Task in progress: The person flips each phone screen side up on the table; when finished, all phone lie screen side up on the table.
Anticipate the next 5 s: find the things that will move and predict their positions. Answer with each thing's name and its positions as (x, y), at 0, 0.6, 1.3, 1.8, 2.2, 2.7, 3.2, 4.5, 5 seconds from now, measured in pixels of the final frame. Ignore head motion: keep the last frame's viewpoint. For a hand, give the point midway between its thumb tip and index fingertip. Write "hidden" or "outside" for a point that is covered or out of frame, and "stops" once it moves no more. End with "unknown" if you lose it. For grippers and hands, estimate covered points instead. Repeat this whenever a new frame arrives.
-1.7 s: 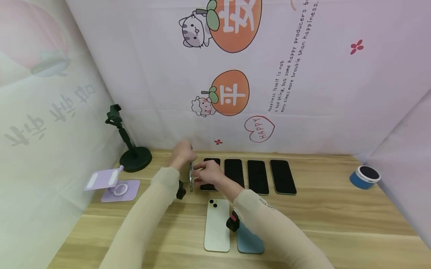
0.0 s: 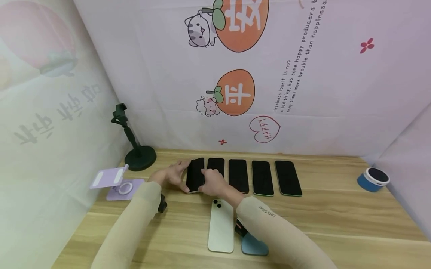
blue smartphone: (254, 233) (254, 233) (254, 233) (254, 233) (254, 233) (254, 233) (255, 227) (255, 226) (255, 224)
left hand: (194, 175) (192, 174) (193, 172) (194, 170) (215, 175) (248, 217) (251, 223) (252, 204) (253, 197)
right hand: (203, 180) (199, 189) (197, 188) (201, 184) (228, 184) (254, 222) (260, 242) (261, 240) (261, 237)

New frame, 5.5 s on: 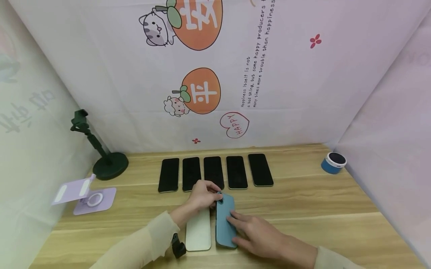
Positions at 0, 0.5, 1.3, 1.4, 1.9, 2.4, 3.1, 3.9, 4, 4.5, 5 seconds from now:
blue smartphone: (226, 220) (225, 219) (237, 218) (238, 218) (240, 219) (238, 220) (235, 219) stops
left hand: (226, 194) (228, 192) (245, 193) (245, 193) (250, 191) (231, 215) (232, 224) (234, 223) (234, 222) (223, 212) (198, 215)
right hand: (233, 229) (243, 210) (247, 214) (247, 216) (252, 220) (251, 220) (243, 229) (245, 232) (245, 233) (239, 222) (214, 227)

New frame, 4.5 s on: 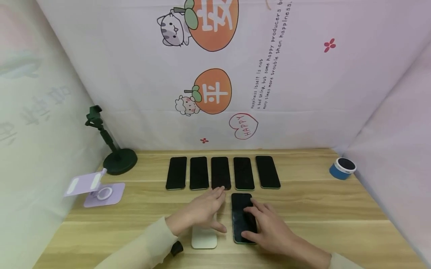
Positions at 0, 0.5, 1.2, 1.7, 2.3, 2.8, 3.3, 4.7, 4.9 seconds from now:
cream smartphone: (205, 223) (205, 223) (204, 222) (204, 221) (203, 220) (202, 218) (200, 217) (212, 217) (212, 217)
left hand: (231, 212) (205, 213) (200, 217) (201, 215) (204, 200) (200, 196) (200, 196) (221, 193) (222, 195)
right hand: (246, 222) (221, 227) (213, 236) (213, 235) (211, 233) (211, 231) (212, 223) (220, 213) (222, 216)

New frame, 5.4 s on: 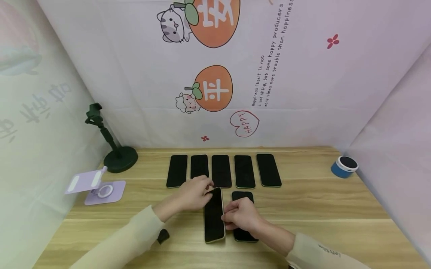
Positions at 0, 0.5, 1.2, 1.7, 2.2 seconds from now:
left hand: (217, 192) (207, 222) (207, 222) (208, 221) (208, 219)
right hand: (226, 217) (224, 217) (215, 231) (217, 228) (217, 226)

